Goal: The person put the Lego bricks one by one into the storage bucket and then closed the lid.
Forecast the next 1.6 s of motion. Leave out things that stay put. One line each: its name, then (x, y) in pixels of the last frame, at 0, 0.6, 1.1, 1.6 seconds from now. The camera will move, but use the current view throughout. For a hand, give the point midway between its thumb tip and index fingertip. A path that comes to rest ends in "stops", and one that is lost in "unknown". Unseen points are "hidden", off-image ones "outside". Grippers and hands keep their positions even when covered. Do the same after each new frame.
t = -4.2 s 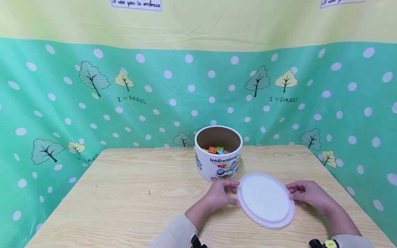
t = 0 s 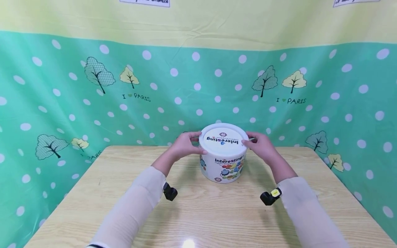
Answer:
right hand: (243, 136) (240, 144) unknown

